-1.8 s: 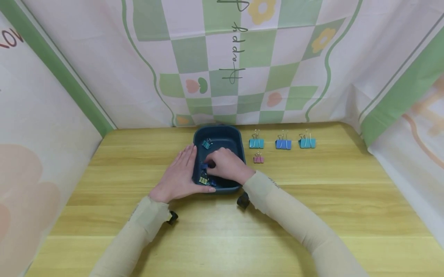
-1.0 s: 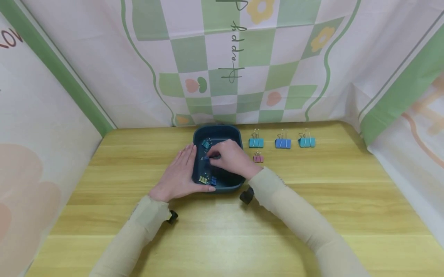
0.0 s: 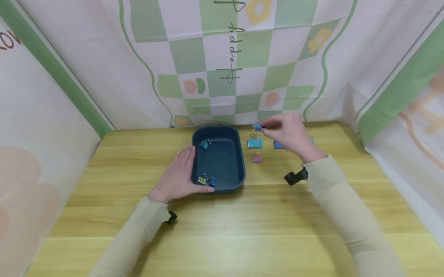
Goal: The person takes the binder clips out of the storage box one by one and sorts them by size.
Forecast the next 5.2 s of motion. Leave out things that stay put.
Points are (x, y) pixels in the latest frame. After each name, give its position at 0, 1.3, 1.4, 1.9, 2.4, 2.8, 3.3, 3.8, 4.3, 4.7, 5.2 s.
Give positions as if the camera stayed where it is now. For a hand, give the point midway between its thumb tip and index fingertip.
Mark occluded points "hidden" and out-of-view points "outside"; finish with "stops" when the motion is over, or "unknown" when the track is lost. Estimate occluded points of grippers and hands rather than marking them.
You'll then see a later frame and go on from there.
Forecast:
medium blue binder clip: (257, 127) (283, 157) stops
right hand: (270, 128) (297, 157) (298, 157) (295, 158) (295, 147) (279, 135) (254, 131) (231, 131) (217, 134) (216, 138) (216, 139)

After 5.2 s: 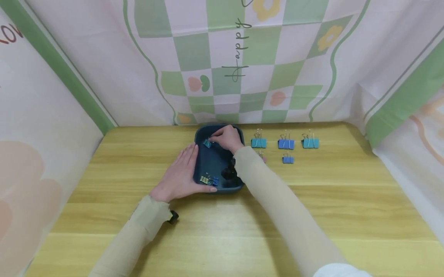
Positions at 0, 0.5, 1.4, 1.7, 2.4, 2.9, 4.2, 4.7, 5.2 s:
medium teal binder clip: (207, 143) (206, 144) (211, 147) (211, 143) (237, 125) (270, 120) (316, 151) (315, 159) (315, 159)
right hand: (220, 138) (219, 139) (220, 143) (221, 139) (247, 122) (281, 117) (324, 145) (323, 152) (322, 146)

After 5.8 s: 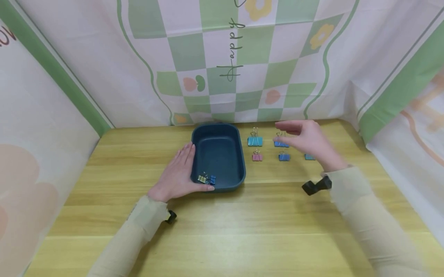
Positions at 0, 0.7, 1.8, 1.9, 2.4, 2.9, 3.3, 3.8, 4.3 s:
small blue binder clip: (212, 180) (212, 180) (212, 180) (212, 180) (213, 180) (214, 182) (214, 180) (224, 160) (248, 150)
right hand: (284, 132) (239, 154) (220, 177) (220, 178) (222, 180) (223, 181) (222, 181) (232, 162) (257, 152)

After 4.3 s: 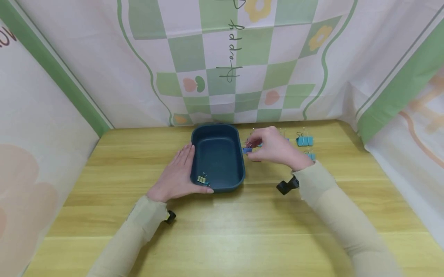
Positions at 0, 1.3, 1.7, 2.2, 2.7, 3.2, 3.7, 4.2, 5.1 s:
small blue binder clip: (247, 150) (260, 178) stops
right hand: (256, 152) (269, 180) (269, 179) (267, 165) (248, 154) (224, 164) (216, 176) (216, 181) (218, 176)

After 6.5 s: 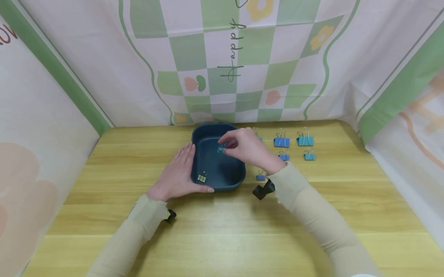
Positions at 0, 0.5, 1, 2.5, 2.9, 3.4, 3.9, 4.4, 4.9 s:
small teal binder clip: (221, 150) (244, 140) (267, 145) (288, 177) stops
right hand: (230, 148) (254, 138) (276, 143) (295, 173) (296, 169) (274, 150) (244, 152) (219, 166) (211, 172)

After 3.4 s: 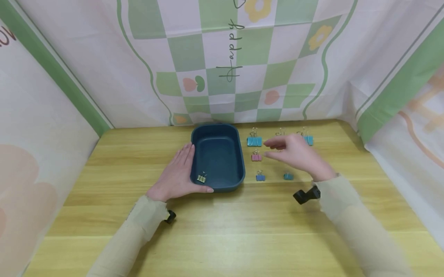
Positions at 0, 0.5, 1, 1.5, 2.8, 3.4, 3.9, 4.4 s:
small yellow binder clip: (201, 178) (201, 178) (201, 178) (200, 179) (201, 177) (205, 166) (214, 156) (231, 147)
right hand: (273, 150) (243, 152) (219, 166) (211, 173) (211, 173) (214, 160) (223, 152) (240, 144)

